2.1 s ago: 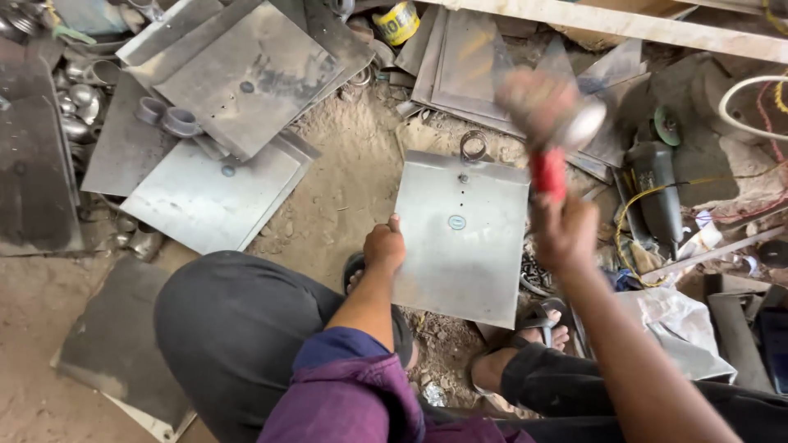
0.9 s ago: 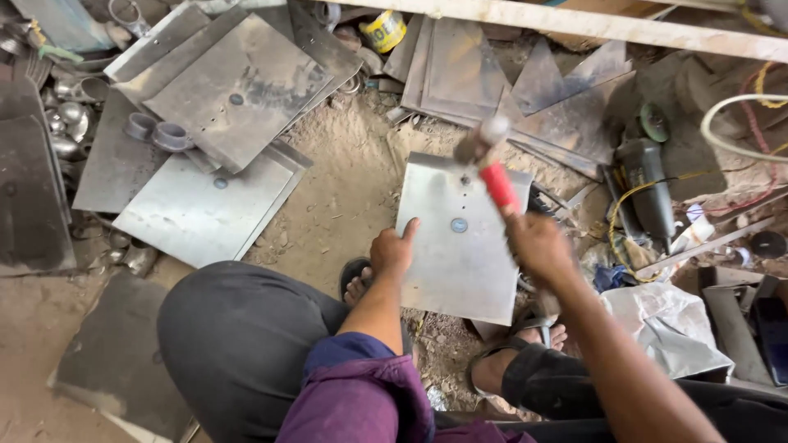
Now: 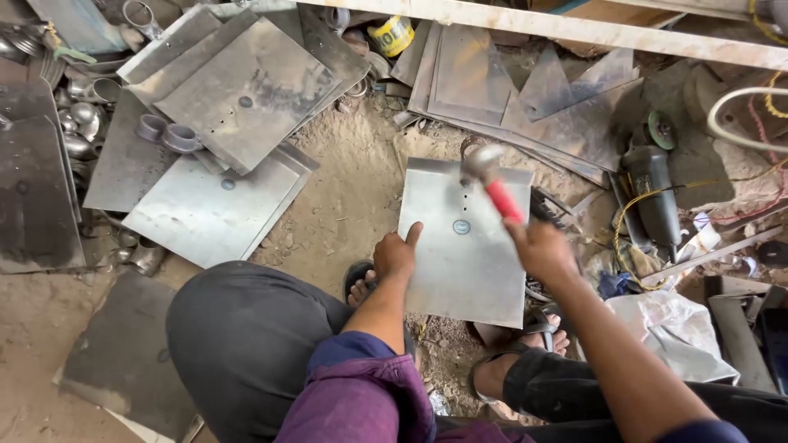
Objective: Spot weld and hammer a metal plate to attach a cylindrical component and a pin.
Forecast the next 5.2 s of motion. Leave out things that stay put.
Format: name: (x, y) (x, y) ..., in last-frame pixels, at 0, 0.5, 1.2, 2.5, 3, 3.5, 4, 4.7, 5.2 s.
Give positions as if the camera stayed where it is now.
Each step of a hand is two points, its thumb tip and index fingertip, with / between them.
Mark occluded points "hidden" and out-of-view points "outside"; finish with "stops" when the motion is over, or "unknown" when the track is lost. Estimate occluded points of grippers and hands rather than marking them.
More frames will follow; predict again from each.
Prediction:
large hammer with red-banded handle: (505, 203) (516, 205) (498, 211) (510, 192) (504, 202) (495, 199) (498, 212) (545, 204) (596, 273)
right hand: (513, 221)/(529, 236) (522, 218)/(536, 240) (512, 226)/(515, 261) (528, 209)/(531, 241) (501, 225)/(508, 261) (519, 232)/(504, 213) (503, 222)/(519, 256) (546, 223)/(553, 253) (590, 288)/(608, 309)

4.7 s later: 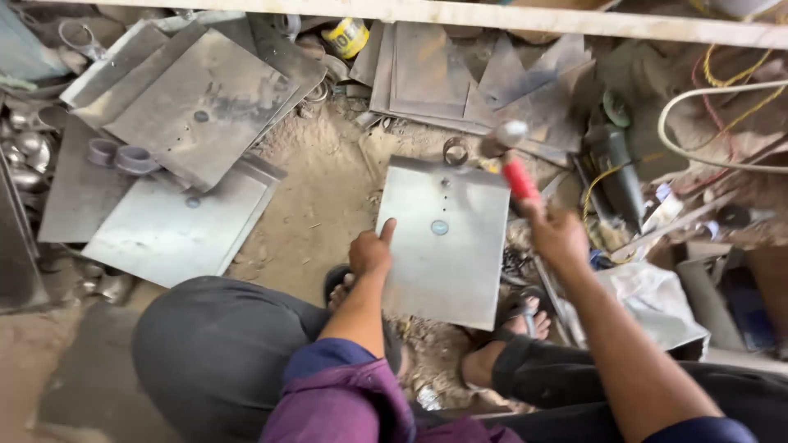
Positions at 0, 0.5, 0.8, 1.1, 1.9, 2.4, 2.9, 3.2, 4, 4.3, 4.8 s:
steel plate with welded ring and pin: (442, 241) (440, 229) (439, 225) (438, 221) (445, 224) (449, 227) (445, 224) (453, 228) (447, 235) stops
large hammer with red-banded handle: (522, 185) (580, 247) stops
small hammer with thin metal handle: hidden (568, 295) (568, 295) (559, 271) (501, 183) (498, 146) (494, 136) (488, 143) (495, 142) (470, 187) (554, 210)
left hand: (397, 220)/(383, 243) (397, 210)/(382, 238) (393, 208)/(378, 234) (392, 205)/(382, 234) (401, 206)/(386, 234) (404, 206)/(388, 229) (401, 204)/(389, 231) (403, 207)/(388, 230) (397, 212)/(382, 237) stops
right hand: (526, 203)/(537, 232) (578, 263)/(598, 282) (589, 269)/(596, 252) (572, 276)/(575, 289) (522, 201)/(526, 224) (516, 170)/(521, 190) (510, 168)/(517, 190) (514, 174)/(521, 196) (508, 172)/(507, 192) (495, 196)/(498, 209) (558, 217)/(573, 235)

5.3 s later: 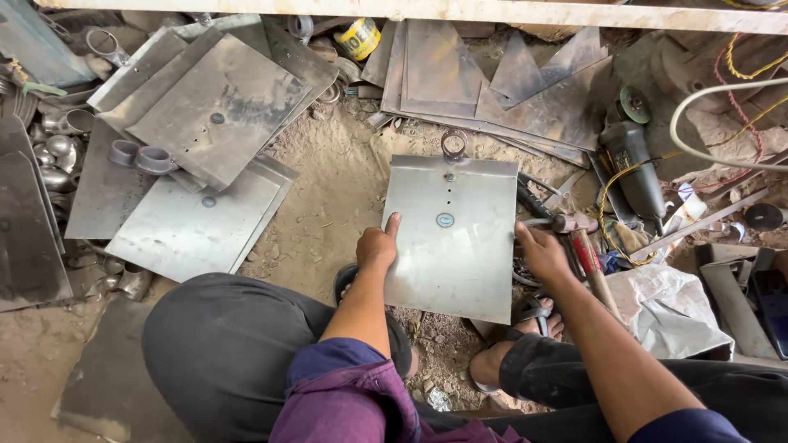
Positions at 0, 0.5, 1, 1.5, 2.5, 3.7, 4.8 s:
steel plate with welded ring and pin: (448, 236) (446, 222) (445, 216) (436, 215) (429, 223) (452, 231) (445, 233)
large hammer with red-banded handle: (587, 258) (587, 258) (587, 258) (587, 258) (587, 258) (587, 256) (497, 210)
small hammer with thin metal handle: (571, 234) (594, 276) (594, 276) (594, 276) (594, 276) (594, 276) hidden
left hand: (398, 214)/(388, 241) (393, 211)/(401, 230) (407, 201)/(418, 220) (414, 195)/(436, 216) (414, 191)/(429, 215) (414, 209)/(394, 233) (404, 214)/(390, 240)
right hand: (519, 226)/(519, 230) (486, 217)/(485, 207) (461, 231)/(467, 213) (438, 250)/(461, 209) (430, 271)/(451, 228) (590, 274)/(607, 270) (505, 232)/(516, 253)

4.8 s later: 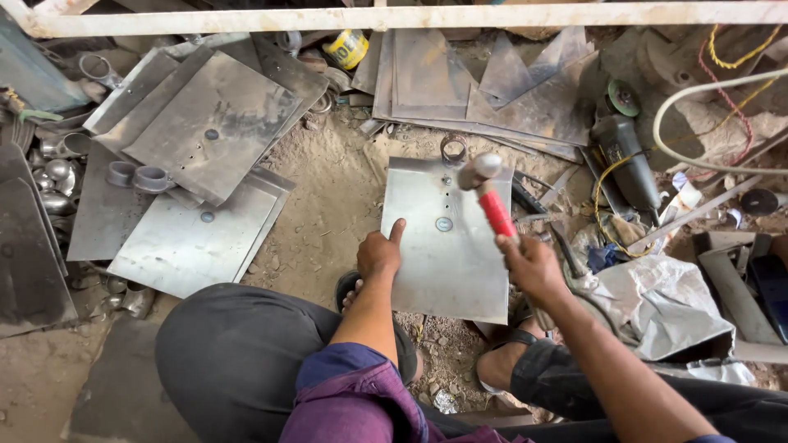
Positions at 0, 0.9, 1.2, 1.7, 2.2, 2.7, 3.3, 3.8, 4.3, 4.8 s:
large hammer with red-banded handle: (496, 215) (483, 197) (491, 178) (486, 187) (475, 207) (486, 209) (475, 212) (493, 211) (471, 209) (487, 199)
right hand: (505, 236)/(517, 257) (489, 212)/(508, 232) (498, 206)/(509, 239) (502, 197)/(509, 233) (482, 229)/(505, 247) (490, 230)/(511, 249) (482, 230)/(497, 262) (494, 224)/(517, 245) (477, 229)/(491, 261) (493, 220)/(510, 239)

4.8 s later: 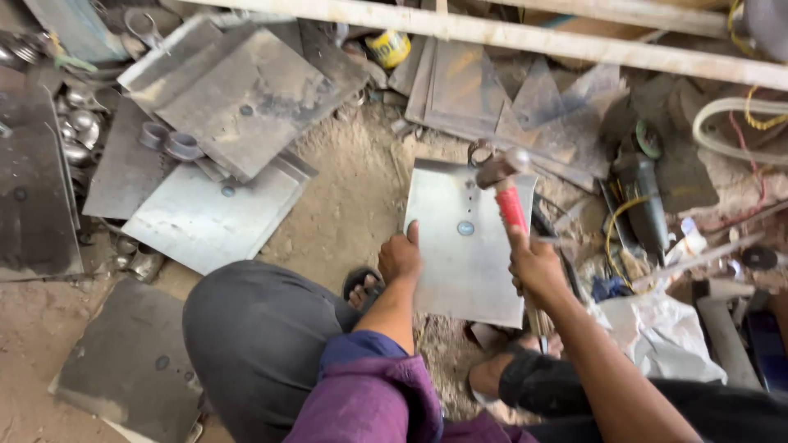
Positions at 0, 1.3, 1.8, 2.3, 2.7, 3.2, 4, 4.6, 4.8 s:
large hammer with red-banded handle: (512, 210) (578, 162) (581, 172) (557, 191) (587, 183) (499, 229) (543, 225) (594, 278) (605, 275)
right hand: (515, 231)/(529, 252) (572, 193)/(556, 220) (551, 207)/(552, 234) (546, 211)/(547, 235) (572, 200)/(557, 231) (501, 238)/(522, 268) (542, 245)/(539, 271) (575, 294)/(600, 308) (567, 275)/(594, 274)

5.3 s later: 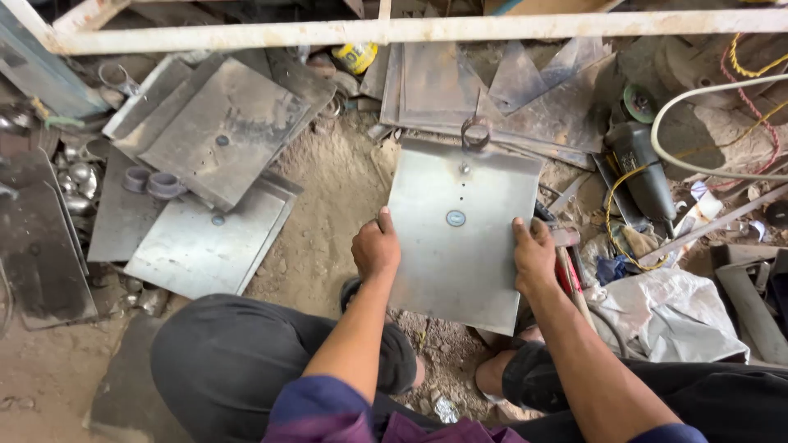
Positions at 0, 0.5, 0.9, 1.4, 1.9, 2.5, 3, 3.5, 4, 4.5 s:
steel plate with welded ring and pin: (459, 234) (475, 205) (491, 208) (494, 230) (495, 241) (486, 243) (489, 252) (475, 257) (477, 252) (477, 248)
left hand: (385, 208)/(391, 238) (380, 191)/(379, 236) (375, 195)/(379, 242) (386, 203)/(410, 220) (419, 215)/(436, 246) (423, 217)/(446, 245) (426, 221)/(446, 252) (423, 224)/(442, 256) (418, 224)/(441, 252) (408, 216)/(433, 240)
right hand: (518, 220)/(519, 218) (560, 199)/(562, 191) (593, 213)/(588, 176) (598, 272)/(564, 198) (558, 343)/(527, 227) (531, 362)/(531, 257) (560, 365)/(529, 286) (516, 315)/(492, 264) (569, 337)/(510, 303) (569, 335)/(523, 279)

